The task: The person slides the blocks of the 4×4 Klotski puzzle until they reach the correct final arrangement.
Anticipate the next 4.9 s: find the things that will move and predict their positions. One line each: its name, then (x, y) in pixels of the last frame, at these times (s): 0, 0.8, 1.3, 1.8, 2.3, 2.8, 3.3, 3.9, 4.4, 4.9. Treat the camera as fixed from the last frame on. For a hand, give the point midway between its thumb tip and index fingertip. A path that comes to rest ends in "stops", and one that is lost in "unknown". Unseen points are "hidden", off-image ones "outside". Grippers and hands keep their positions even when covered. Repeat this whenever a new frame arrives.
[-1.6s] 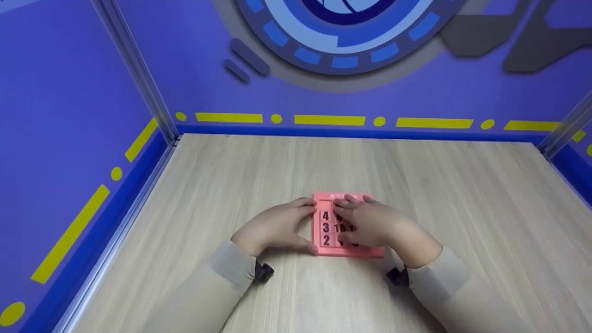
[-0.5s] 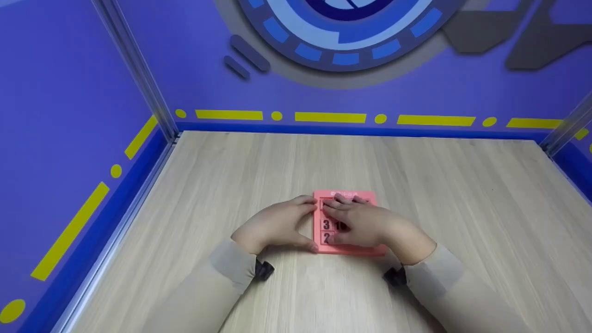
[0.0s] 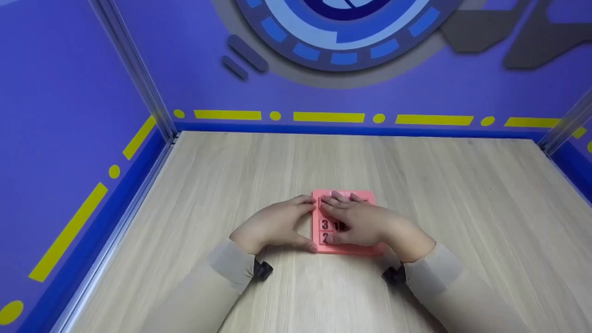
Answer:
pink number 2 tile: (326, 238) (326, 238) (326, 238) (326, 238) (325, 237) (325, 234) (325, 225) stops
right hand: (327, 225) (331, 247) (331, 238) (332, 233) (334, 254) (333, 253) (334, 246) (341, 240) (351, 255) (341, 259)

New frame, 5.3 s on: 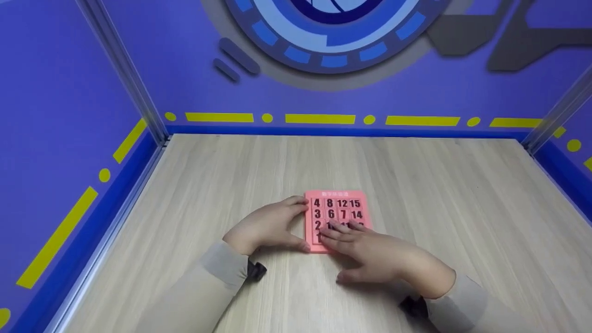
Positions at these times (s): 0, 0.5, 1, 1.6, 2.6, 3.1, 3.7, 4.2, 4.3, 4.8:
pink number 5 tile: hidden (345, 238) (345, 238) (344, 239) (333, 238) stops
pink number 9 tile: hidden hidden hidden hidden (361, 239) (361, 239) (356, 239) (347, 238) stops
right hand: (332, 259) (352, 261) (350, 263) (348, 263) (372, 243) (373, 255) (367, 256) (359, 257) (360, 254) (366, 243)

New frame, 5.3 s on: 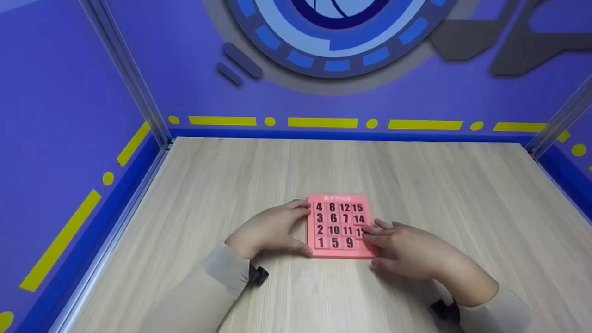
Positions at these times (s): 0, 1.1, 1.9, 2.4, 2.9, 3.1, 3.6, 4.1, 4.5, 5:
pink number 14 tile: (359, 219) (359, 219) (358, 219) (358, 219) (359, 222) (360, 228) stops
right hand: (368, 253) (369, 264) (367, 241) (365, 236) (366, 241) (367, 246) (369, 242) (360, 217) (359, 224) (360, 229)

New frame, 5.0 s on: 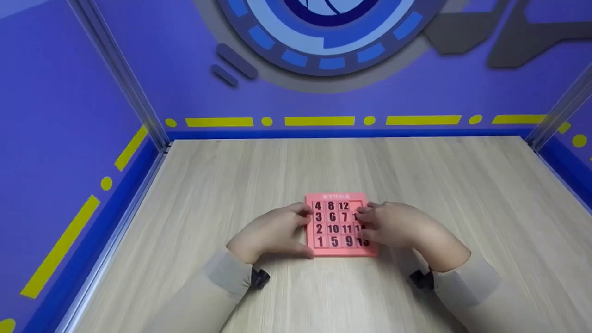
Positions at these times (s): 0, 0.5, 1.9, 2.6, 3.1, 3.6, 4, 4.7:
pink number 12 tile: (343, 205) (344, 205) (355, 205) hidden hidden hidden hidden hidden
pink number 8 tile: (331, 205) (331, 205) (331, 205) (330, 205) (331, 206) (334, 205) (338, 205) (343, 205)
right hand: (360, 227) (349, 221) (354, 218) (331, 225) (333, 224) (334, 224) (340, 222) (344, 221)

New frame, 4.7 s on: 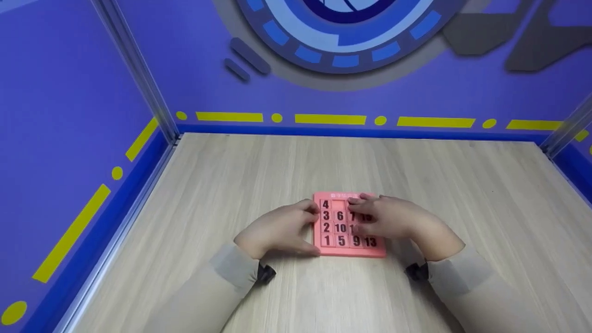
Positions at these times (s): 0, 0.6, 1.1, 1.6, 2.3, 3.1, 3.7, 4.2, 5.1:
pink number 4 tile: (326, 204) (327, 203) (331, 204) (339, 204) stops
right hand: (352, 221) (331, 220) (335, 220) (342, 218) (334, 237) (334, 228) (338, 220) (337, 244) (337, 233)

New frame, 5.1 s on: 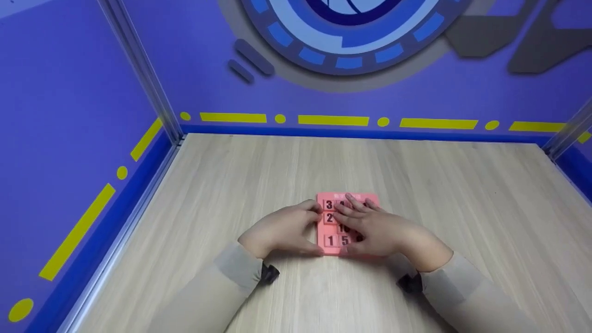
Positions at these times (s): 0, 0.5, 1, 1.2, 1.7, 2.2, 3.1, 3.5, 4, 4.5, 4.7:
pink number 1 tile: (330, 240) (330, 240) (330, 240) (330, 240) (330, 240) (330, 229) stops
pink number 5 tile: (345, 240) (345, 240) (345, 240) (345, 240) hidden hidden (345, 241) (341, 241) (331, 240) stops
right hand: (340, 233) (337, 245) (337, 242) (339, 247) (338, 262) (342, 255) (357, 264) (352, 267) (344, 272) (369, 258) (370, 263)

